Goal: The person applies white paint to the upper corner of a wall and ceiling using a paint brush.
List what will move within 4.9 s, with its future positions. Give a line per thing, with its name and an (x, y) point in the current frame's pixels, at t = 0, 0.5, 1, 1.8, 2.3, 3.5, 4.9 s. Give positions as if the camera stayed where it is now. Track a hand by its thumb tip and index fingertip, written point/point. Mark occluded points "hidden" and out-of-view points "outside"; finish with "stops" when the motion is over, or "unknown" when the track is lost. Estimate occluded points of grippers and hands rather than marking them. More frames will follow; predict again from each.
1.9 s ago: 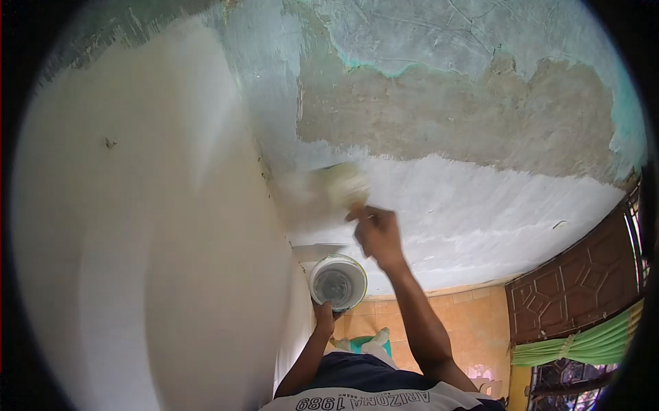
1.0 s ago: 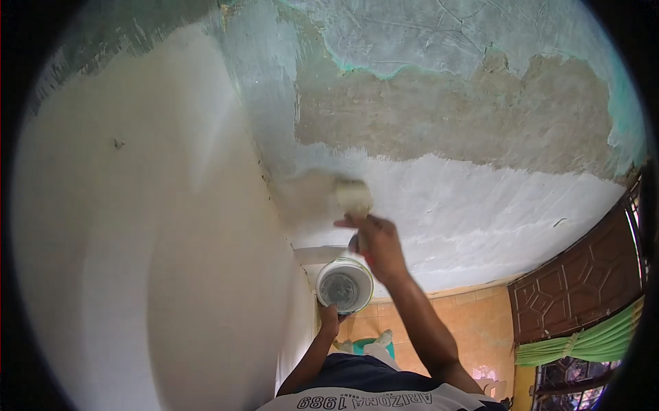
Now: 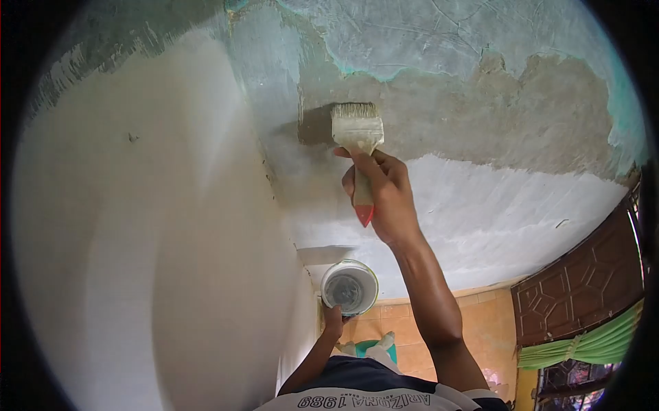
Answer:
wide paint brush with red-tipped handle: (360, 154) (359, 240) (381, 300) (375, 313) (394, 231) (394, 167) (399, 160)
small white paint bucket: (349, 288) (348, 287) (374, 295) (377, 306) (357, 291) (351, 288) (347, 286)
left hand: (343, 304)/(332, 292) (341, 302)/(331, 289) (353, 309)/(347, 285) (358, 314)/(355, 294) (342, 308)/(334, 289) (337, 305)/(328, 289) (337, 305)/(328, 289)
right hand: (355, 151)/(336, 155) (356, 245)/(348, 256) (388, 311)/(382, 297) (385, 317)/(379, 308) (395, 243)/(395, 228) (389, 164)/(374, 177) (399, 158)/(378, 170)

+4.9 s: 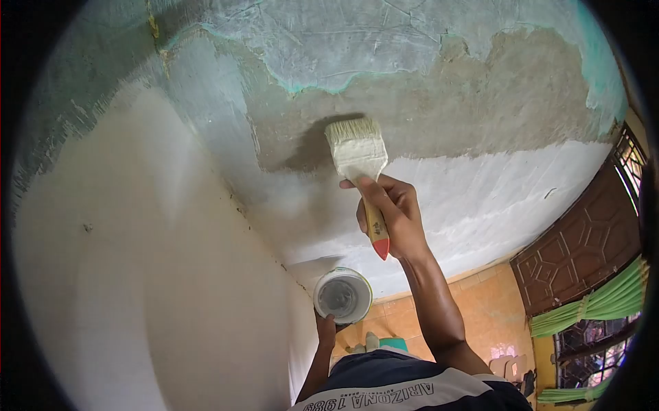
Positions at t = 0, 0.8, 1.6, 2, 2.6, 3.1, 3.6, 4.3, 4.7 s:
wide paint brush with red-tipped handle: (364, 177) (363, 195) (358, 207) (377, 175) (368, 211) (359, 210) (371, 176) (376, 176) (366, 220)
right hand: (363, 176)/(344, 190) (352, 204)/(353, 212) (355, 209)/(342, 222) (377, 165)/(355, 181) (366, 208)/(350, 220) (359, 210)/(344, 225) (370, 175)/(352, 191) (371, 172)/(354, 185) (362, 216)/(348, 227)

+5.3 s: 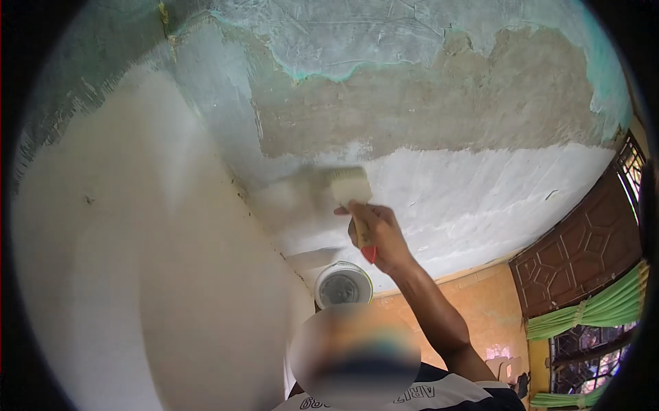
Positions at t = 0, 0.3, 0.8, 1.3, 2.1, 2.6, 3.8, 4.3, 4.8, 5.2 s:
wide paint brush with red-tipped handle: (356, 204) (356, 192) (365, 187) (360, 193) (360, 210) (359, 189) (358, 194) (370, 178) (374, 209) (383, 176)
right hand: (352, 202)/(336, 215) (351, 191)/(339, 207) (363, 185)/(347, 198) (357, 192)/(349, 207) (355, 211)/(347, 229) (352, 189)/(342, 207) (354, 194)/(341, 210) (366, 167)/(348, 184) (371, 204)/(356, 218) (379, 171)/(360, 188)

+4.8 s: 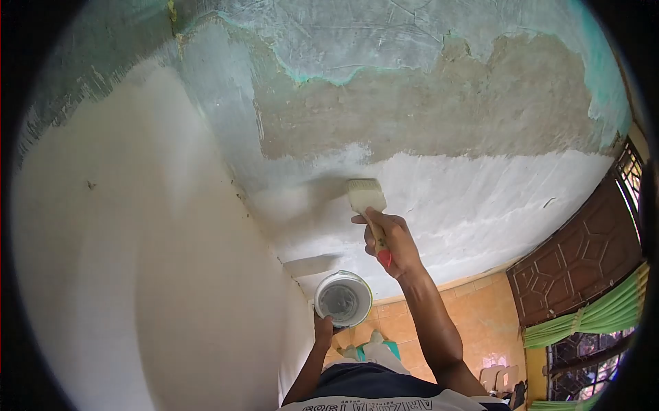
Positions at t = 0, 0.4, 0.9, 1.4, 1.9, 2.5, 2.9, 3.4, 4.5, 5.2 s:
wide paint brush with red-tipped handle: (372, 213) (381, 179) (361, 183) (350, 220) (347, 202) (339, 177) (325, 195) (317, 216) (370, 308) (396, 309)
small white paint bucket: (343, 299) (343, 300) (342, 299) (340, 298) (340, 298) (341, 298) (341, 299) (342, 299) (371, 304) (402, 306)
left hand: (331, 317)/(321, 301) (332, 318)/(323, 303) (330, 315)/(320, 300) (329, 316)/(318, 302) (330, 316)/(321, 303) (330, 316)/(322, 302) (330, 316)/(321, 302) (331, 315)/(319, 300) (355, 317)/(347, 303) (382, 311)/(376, 293)
right hand: (369, 207)/(354, 221) (377, 174)/(358, 191) (354, 171)/(338, 188) (345, 215)/(332, 228) (342, 204)/(330, 220) (331, 178)/(320, 199) (315, 187)/(303, 204) (307, 213)/(298, 229) (379, 313)/(381, 313) (420, 296)/(418, 291)

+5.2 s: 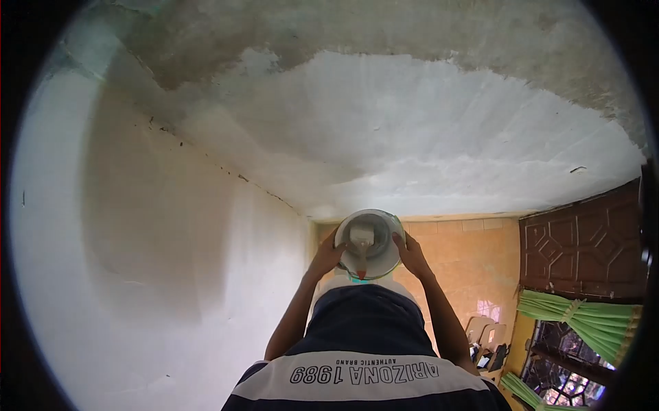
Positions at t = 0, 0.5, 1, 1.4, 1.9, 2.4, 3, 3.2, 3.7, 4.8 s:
wide paint brush with red-tipped handle: (361, 246) (373, 222) (362, 218) (374, 212) (371, 216) (331, 197) (293, 121) (290, 113) (290, 117) (256, 80)
small white paint bucket: (369, 244) (376, 224) (370, 229) (368, 221) (365, 226) (382, 225) (360, 233) (367, 231) (366, 228) (366, 225)
left hand: (344, 245)/(342, 222) (374, 240)/(368, 218) (362, 240)/(354, 213) (370, 235)/(370, 205) (370, 234)/(369, 214) (334, 221)/(320, 196) (299, 136)/(303, 119) (296, 131)/(306, 119) (295, 136)/(299, 133) (257, 99)/(271, 93)
right hand: (391, 236)/(393, 228) (397, 236)/(400, 220) (394, 234)/(392, 224) (392, 234)/(391, 222) (390, 235)/(389, 221) (402, 236)/(398, 228) (384, 236)/(380, 224) (390, 236)/(386, 226) (388, 233)/(386, 221) (389, 230)/(385, 220)

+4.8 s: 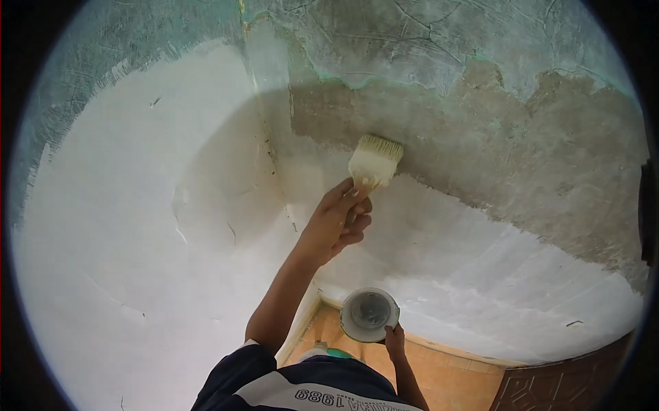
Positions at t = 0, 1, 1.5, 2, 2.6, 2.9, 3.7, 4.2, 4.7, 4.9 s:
wide paint brush with red-tipped handle: (368, 178) (354, 214) (362, 222) (361, 181) (372, 178) (370, 189) (377, 178) (374, 222) (377, 173) (384, 178)
small white paint bucket: (370, 314) (370, 319) (363, 319) (363, 319) (364, 328) (369, 332) (372, 331) (372, 339) (379, 337) (379, 335)
left hand: (361, 188)/(369, 189) (346, 230)/(348, 209) (354, 232)/(363, 209) (356, 206)/(366, 180) (362, 192)/(372, 173) (365, 213)/(372, 185) (367, 203)/(377, 171) (364, 237)/(371, 217) (367, 194)/(379, 166) (380, 207)/(388, 177)
right hand: (386, 326)/(387, 318) (387, 331)/(388, 322) (379, 328)/(383, 318) (381, 330)/(384, 319) (382, 337)/(385, 326) (386, 341)/(390, 330) (390, 338)/(393, 325) (390, 345)/(393, 332) (396, 344)/(398, 333) (396, 343)/(397, 332)

